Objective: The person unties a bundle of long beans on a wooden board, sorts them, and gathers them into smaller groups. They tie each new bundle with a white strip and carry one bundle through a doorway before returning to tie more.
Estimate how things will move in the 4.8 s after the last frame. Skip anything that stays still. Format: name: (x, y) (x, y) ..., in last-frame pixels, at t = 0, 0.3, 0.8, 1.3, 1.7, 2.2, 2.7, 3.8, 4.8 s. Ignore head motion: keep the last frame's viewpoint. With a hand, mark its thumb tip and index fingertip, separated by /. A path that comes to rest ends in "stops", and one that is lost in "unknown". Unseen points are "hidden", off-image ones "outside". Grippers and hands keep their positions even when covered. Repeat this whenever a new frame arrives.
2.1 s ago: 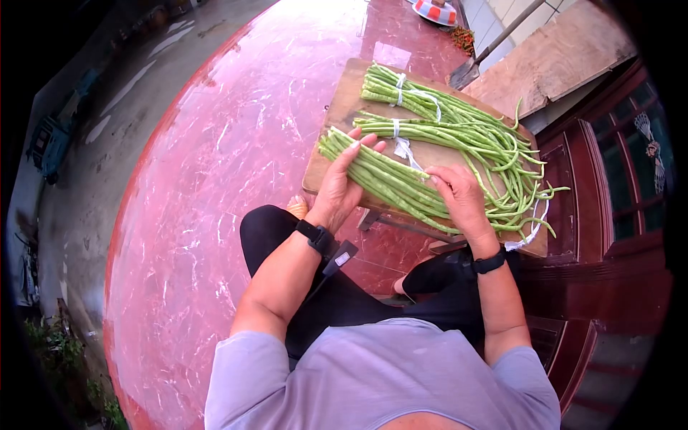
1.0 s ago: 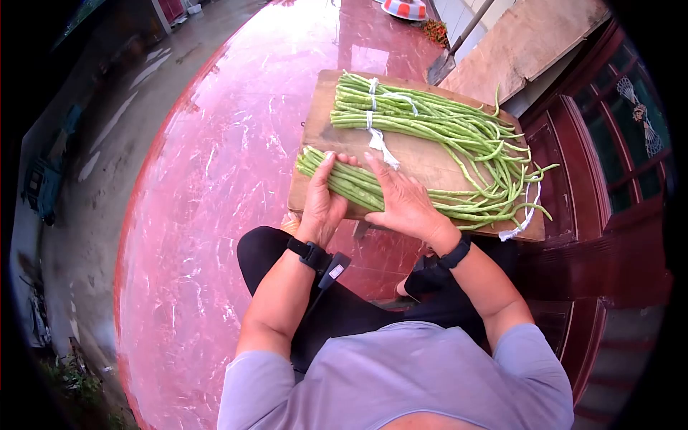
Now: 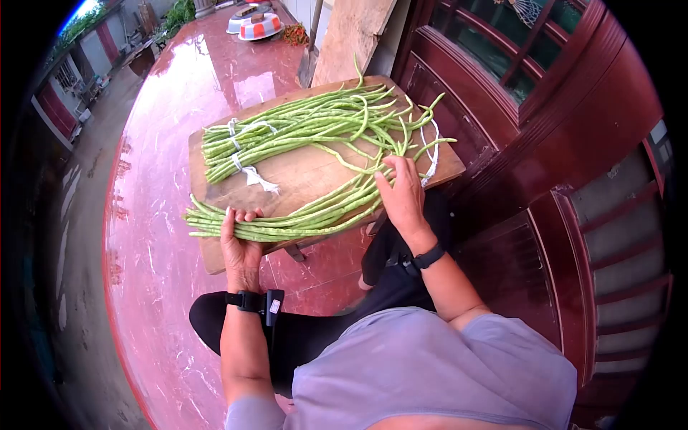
bundle of long green beans: (310, 218) (317, 217) (326, 216) (305, 235) (291, 242) (302, 230) (266, 261) (274, 261) (296, 250)
white tying strip: (434, 157) (434, 164) (495, 180) (312, 182) (280, 153) (199, 277) (231, 244) (257, 232) (265, 204)
left hand: (227, 210)/(234, 216) (230, 210)/(235, 210) (226, 210)/(234, 214) (263, 204)/(257, 178) (254, 209)/(252, 204) (231, 214)/(245, 211) (246, 235)/(253, 228) (244, 239)/(255, 231) (237, 215)/(250, 208)
right hand: (377, 178)/(386, 163) (431, 168)/(442, 168) (507, 159)/(509, 161) (323, 179)/(320, 176) (276, 155)/(275, 157) (196, 288)/(188, 272) (222, 179)/(214, 229) (261, 222)/(254, 220) (262, 189)/(267, 204)

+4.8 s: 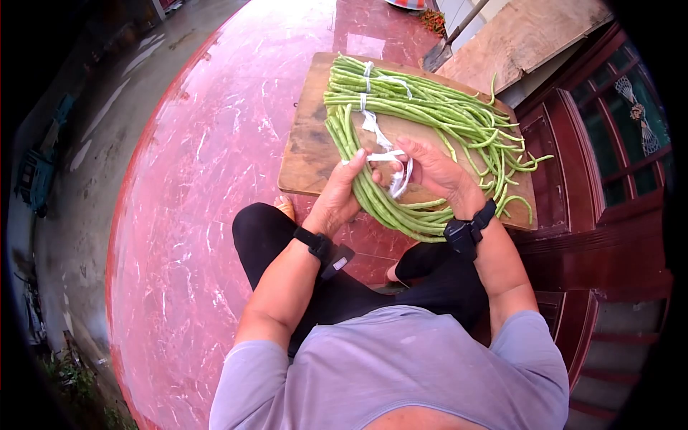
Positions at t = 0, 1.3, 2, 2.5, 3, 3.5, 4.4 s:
bundle of long green beans: (393, 215) (394, 200) (391, 198) (387, 191) (382, 192) (382, 193) (388, 191)
white tying strip: (391, 157) (378, 132) (357, 161) (355, 149) stops
left hand: (358, 151)/(370, 151) (356, 138)/(353, 134) (345, 141)/(343, 143) (348, 148)/(349, 143) (341, 145)/(341, 142) (340, 145)/(340, 142) (335, 169)/(342, 157)
right hand: (401, 142)/(395, 158) (388, 126)/(377, 127) (374, 144)/(368, 156) (362, 135)/(353, 131) (354, 143)/(345, 139) (355, 143)/(349, 140) (377, 137)/(381, 127)

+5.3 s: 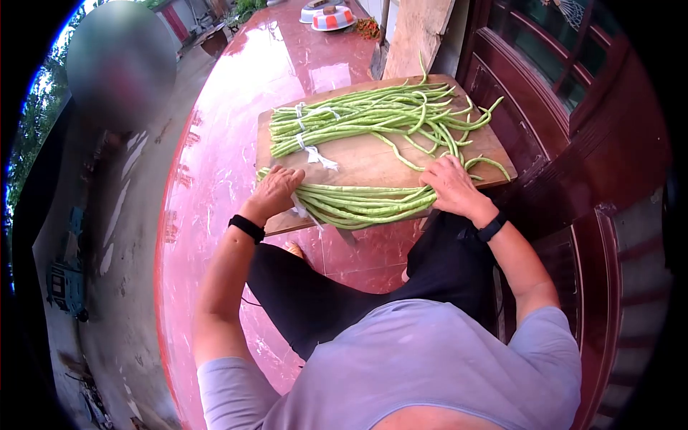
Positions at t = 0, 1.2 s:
bundle of long green beans: (368, 204) (370, 149)
white tying strip: (299, 206) (305, 169)
left hand: (292, 191)/(298, 181) (290, 203)/(283, 176)
right hand: (434, 194)/(426, 182) (426, 189)/(413, 171)

